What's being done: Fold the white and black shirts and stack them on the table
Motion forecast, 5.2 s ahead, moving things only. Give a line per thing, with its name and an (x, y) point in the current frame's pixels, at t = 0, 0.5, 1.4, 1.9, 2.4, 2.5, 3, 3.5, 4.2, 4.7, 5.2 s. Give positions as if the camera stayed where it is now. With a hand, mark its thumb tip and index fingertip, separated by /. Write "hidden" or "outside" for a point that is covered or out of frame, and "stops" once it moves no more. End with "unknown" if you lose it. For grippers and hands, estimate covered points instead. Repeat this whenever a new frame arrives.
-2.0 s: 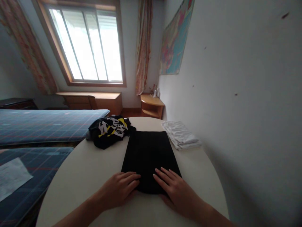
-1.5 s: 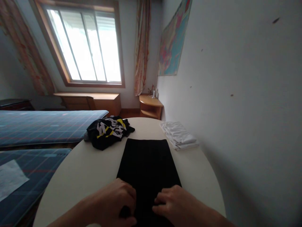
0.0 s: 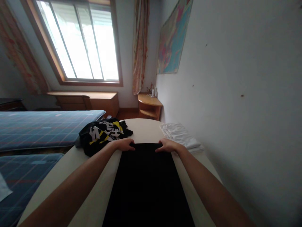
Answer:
plain black shirt: (148, 182) (147, 174) (147, 202) (150, 199) (151, 195) (150, 195) (149, 198) (149, 198) (149, 200) (147, 198) (147, 198)
left hand: (134, 150)/(133, 147) (133, 135)/(136, 131) (109, 203)/(126, 198) (115, 220)/(132, 208) (141, 225)/(154, 201) (156, 226)/(168, 203) (160, 201)/(166, 196) (168, 216)/(173, 209) (155, 193)/(160, 182) (142, 184)/(139, 165) (140, 185)/(140, 165)
right hand: (156, 153)/(158, 147) (158, 138)/(159, 133) (180, 205)/(167, 196) (181, 196)/(176, 171) (175, 182)/(170, 160) (175, 181)/(169, 161) (174, 179)/(169, 163) (173, 173)/(168, 165) (173, 161)/(166, 160) (146, 194)/(145, 168) (142, 198)/(142, 169)

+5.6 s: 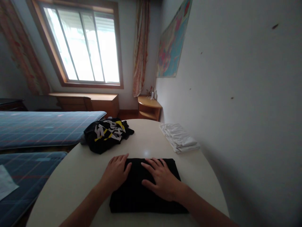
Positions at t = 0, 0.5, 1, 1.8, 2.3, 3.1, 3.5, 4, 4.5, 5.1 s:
plain black shirt: (148, 185) (149, 185) (163, 169) (176, 124) (179, 134) (182, 134) stops
black shirt with yellow and white print: (109, 132) (109, 132) (109, 132) (109, 132) (109, 132) (109, 132) (109, 132) (110, 132) (117, 130) (146, 149)
left hand: (130, 163)/(130, 155) (130, 161)/(129, 155) (136, 161)/(136, 149) (140, 170)/(141, 160) (140, 170)/(141, 160) (140, 170)/(141, 160) (141, 169)/(143, 162) (118, 147)/(116, 139) (124, 149)/(123, 138) (142, 166)/(147, 152)
right hand: (142, 183)/(141, 163) (144, 168)/(147, 162) (160, 150)/(161, 145) (174, 113)/(177, 110) (181, 126)/(183, 124) (163, 141)/(165, 135) (151, 158)/(154, 149) unknown

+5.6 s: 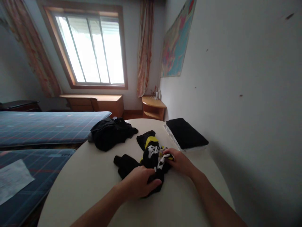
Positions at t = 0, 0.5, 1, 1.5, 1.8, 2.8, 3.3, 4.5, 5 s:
black shirt with yellow and white print: (148, 161) (150, 178) (152, 183) (151, 187) (150, 181) (154, 189) (156, 191) (155, 179) (158, 173)
left hand: (158, 179)/(151, 183) (151, 172)/(153, 162) (144, 164)/(147, 152) (135, 161)/(136, 149) (128, 145)/(128, 143) (142, 162)/(141, 153) (137, 172)/(145, 159) (133, 148)/(132, 138) (121, 143)/(122, 138)
right hand: (166, 160)/(162, 154) (166, 159)/(162, 154) (166, 169)/(160, 153) (165, 170)/(158, 158) (171, 155)/(167, 149) (160, 168)/(158, 154) (156, 176)/(153, 158) (144, 197)/(147, 176) (167, 148)/(164, 150)

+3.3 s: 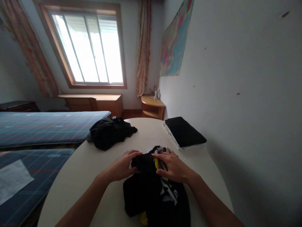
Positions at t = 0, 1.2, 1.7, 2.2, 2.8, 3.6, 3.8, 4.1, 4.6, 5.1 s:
black shirt with yellow and white print: (155, 188) (153, 177) (157, 170) (164, 164) (157, 164) (159, 163) (157, 164) (156, 164) (148, 162) (147, 163)
left hand: (136, 169)/(144, 157) (132, 146)/(131, 137) (120, 142)/(121, 137) (138, 160)/(138, 144) (114, 142)/(118, 138) (113, 144)/(114, 140) (117, 143)/(116, 139) (134, 165)/(138, 162) (114, 143)/(116, 142) (124, 160)/(126, 155)
right hand: (155, 173)/(152, 156) (143, 194)/(146, 174) (166, 146)/(162, 148) (159, 157)/(161, 146) (162, 151)/(161, 145) (180, 139)/(181, 135) (169, 147)/(168, 144) (165, 160)/(166, 156) (172, 149)/(169, 145) (166, 155)/(164, 156)

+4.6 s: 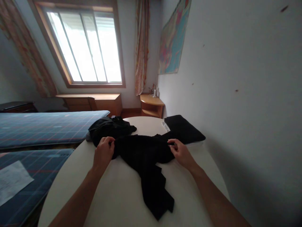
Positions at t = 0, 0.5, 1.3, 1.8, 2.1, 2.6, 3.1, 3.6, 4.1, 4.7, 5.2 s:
black shirt with yellow and white print: (148, 160) (147, 160) (150, 164) (150, 163) (152, 162) (155, 159) (156, 157) (154, 158) (154, 158) (154, 151) (153, 151)
left hand: (114, 142)/(115, 140) (123, 158)/(126, 154) (131, 165)/(135, 162) (128, 162)/(132, 163) (127, 160)/(129, 164) (129, 161)/(131, 164) (130, 162)/(132, 165) (131, 164)/(134, 163) (135, 155)/(136, 156) (141, 156)/(137, 154) (143, 164)/(144, 151)
right hand: (171, 147)/(168, 143) (166, 153)/(164, 153) (167, 150)/(166, 137) (165, 158)/(163, 140) (170, 148)/(169, 135) (176, 140)/(173, 138) (181, 141)/(178, 132) (183, 142)/(180, 134) (174, 142)/(173, 138) (152, 160)/(152, 160) (155, 152)/(155, 152)

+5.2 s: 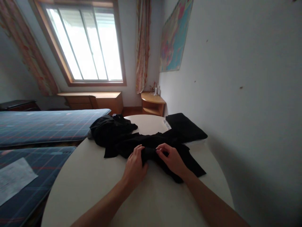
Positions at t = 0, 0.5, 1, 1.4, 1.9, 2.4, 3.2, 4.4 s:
black shirt with yellow and white print: (154, 149) (153, 150) (152, 151) (151, 153) (151, 151) (150, 150) (147, 148) (151, 165)
left hand: (144, 162)/(146, 149) (138, 145)/(138, 144) (141, 151)/(138, 147) (144, 154)/(142, 155) (147, 161)/(148, 160) (136, 144)/(137, 143) (106, 133)/(106, 130) (116, 150)/(117, 148)
right hand: (156, 150)/(156, 150) (161, 147)/(159, 145) (157, 153)/(156, 151) (152, 160)/(153, 146) (151, 158)/(153, 158) (151, 166)/(150, 151) (163, 176)/(155, 150) (204, 178)/(192, 177)

